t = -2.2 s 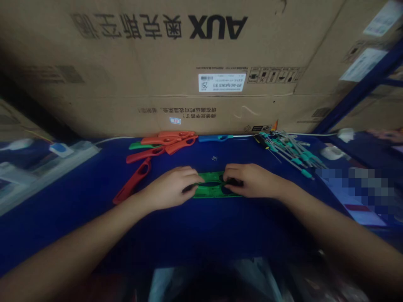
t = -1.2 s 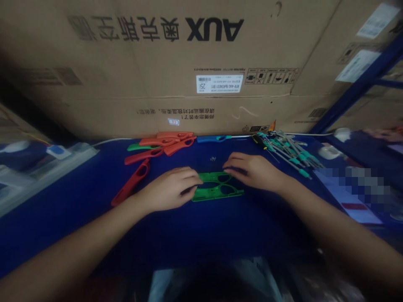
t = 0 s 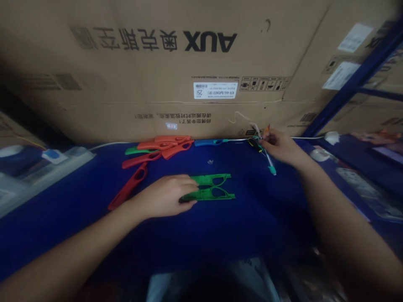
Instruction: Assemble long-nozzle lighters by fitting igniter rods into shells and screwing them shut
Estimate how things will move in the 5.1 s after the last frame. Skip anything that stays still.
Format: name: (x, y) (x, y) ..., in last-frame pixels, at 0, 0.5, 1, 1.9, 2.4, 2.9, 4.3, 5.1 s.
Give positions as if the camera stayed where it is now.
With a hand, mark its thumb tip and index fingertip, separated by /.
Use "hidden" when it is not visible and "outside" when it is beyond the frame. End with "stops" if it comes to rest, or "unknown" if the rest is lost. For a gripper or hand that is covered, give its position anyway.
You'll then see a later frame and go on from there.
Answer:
green lighter shell half: (207, 195) (196, 191) (200, 191) stops
metal igniter rod with teal tip and wires: hidden (236, 178) (228, 176) (227, 179) (226, 178) (227, 187) (223, 194) (222, 196)
left hand: (195, 200)/(200, 194) (187, 195)/(190, 183) (192, 180)/(194, 177) (194, 186)/(195, 184) (196, 189)/(193, 187) (197, 188)/(192, 187) (197, 189)/(188, 194) (198, 189)/(186, 195)

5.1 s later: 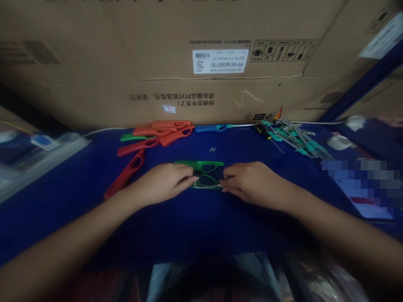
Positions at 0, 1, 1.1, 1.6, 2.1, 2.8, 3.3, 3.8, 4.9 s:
metal igniter rod with teal tip and wires: (224, 187) (223, 185) (223, 185) (228, 187) (248, 185) stops
left hand: (198, 179)/(186, 185) (197, 180)/(186, 185) (198, 180)/(186, 185) (200, 182)/(190, 184) (199, 181)/(194, 182) stops
right hand: (225, 188)/(225, 189) (224, 184)/(224, 188) (223, 184)/(221, 185) (218, 188)/(215, 187) stops

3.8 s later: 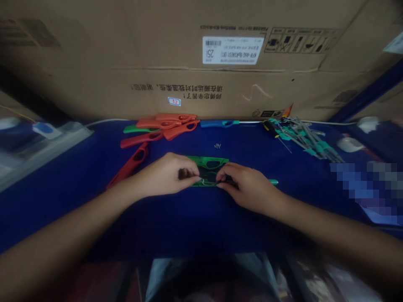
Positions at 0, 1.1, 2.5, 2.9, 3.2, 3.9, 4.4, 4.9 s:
left hand: (200, 179)/(199, 181) (201, 178)/(198, 178) (204, 176)/(198, 175) (202, 176)/(201, 175) (203, 179)/(204, 179) (197, 182)/(199, 182) (196, 188)/(203, 179) (202, 186)/(210, 180)

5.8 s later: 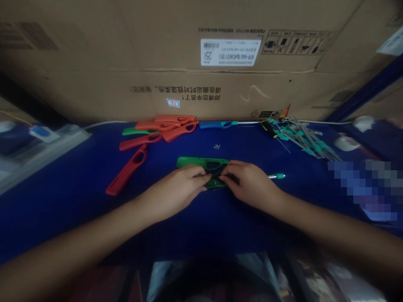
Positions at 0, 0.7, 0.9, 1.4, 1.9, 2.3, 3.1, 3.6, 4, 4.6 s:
green lighter shell half: (211, 184) (207, 184) (206, 183) (209, 183) (207, 178) (205, 176) (205, 178) (208, 178) stops
metal igniter rod with teal tip and wires: (261, 178) (254, 178) hidden hidden hidden (253, 174) stops
teal plastic trigger: hidden hidden hidden hidden hidden hidden hidden (263, 130) (261, 140) (257, 133)
left hand: (206, 187)/(215, 181) (196, 188)/(203, 189) (199, 189)/(205, 186) (201, 189)/(217, 190) (198, 186)/(215, 186) (198, 182)/(210, 183) (205, 181)/(207, 179) (203, 182)/(205, 184) stops
right hand: (224, 176)/(222, 181) (222, 186)/(220, 185) (225, 178)/(225, 175) (228, 182)/(226, 183) (229, 188)/(226, 187) (253, 145)/(249, 143) (285, 139)/(286, 137) (274, 140)/(273, 140) (279, 147)/(276, 149) (280, 136)/(281, 139)

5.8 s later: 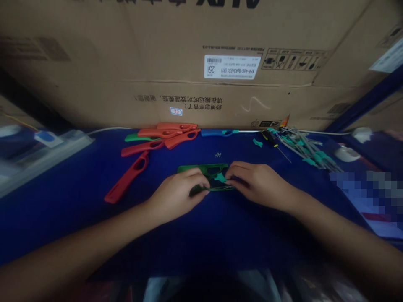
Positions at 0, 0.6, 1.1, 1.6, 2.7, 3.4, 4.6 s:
teal plastic trigger: (220, 178) (218, 181) (215, 183) (212, 183) (213, 184) (215, 188) (217, 188)
left hand: (205, 191)/(208, 189) (208, 191)/(208, 191) (207, 192)/(206, 189) (207, 192)/(208, 183) (208, 191)/(211, 186) (209, 194)/(213, 186) (196, 194)/(213, 181)
right hand: (230, 180)/(228, 181) (230, 183)/(226, 184) (224, 185)/(221, 187) (224, 185)/(221, 188) (225, 192)/(223, 193) (258, 152)/(258, 141) (288, 143)/(290, 140)

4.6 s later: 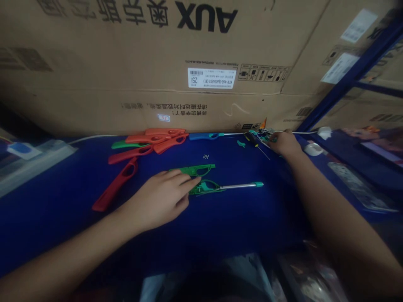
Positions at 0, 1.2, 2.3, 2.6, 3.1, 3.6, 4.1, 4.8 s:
clear lighter gas tank: hidden (234, 136) (182, 180) (186, 179) (184, 179) (187, 187) stops
left hand: (186, 194)/(201, 181) (201, 186)/(190, 196) (194, 182)/(194, 179) (193, 180)/(192, 168) (192, 181)/(193, 174) (196, 190)/(198, 180) (198, 191)/(200, 182) (198, 192)/(200, 184)
right hand: (267, 143)/(269, 140) (235, 145)/(238, 144) (209, 194)/(205, 193) (209, 189)/(207, 190) (206, 189)/(208, 190) stops

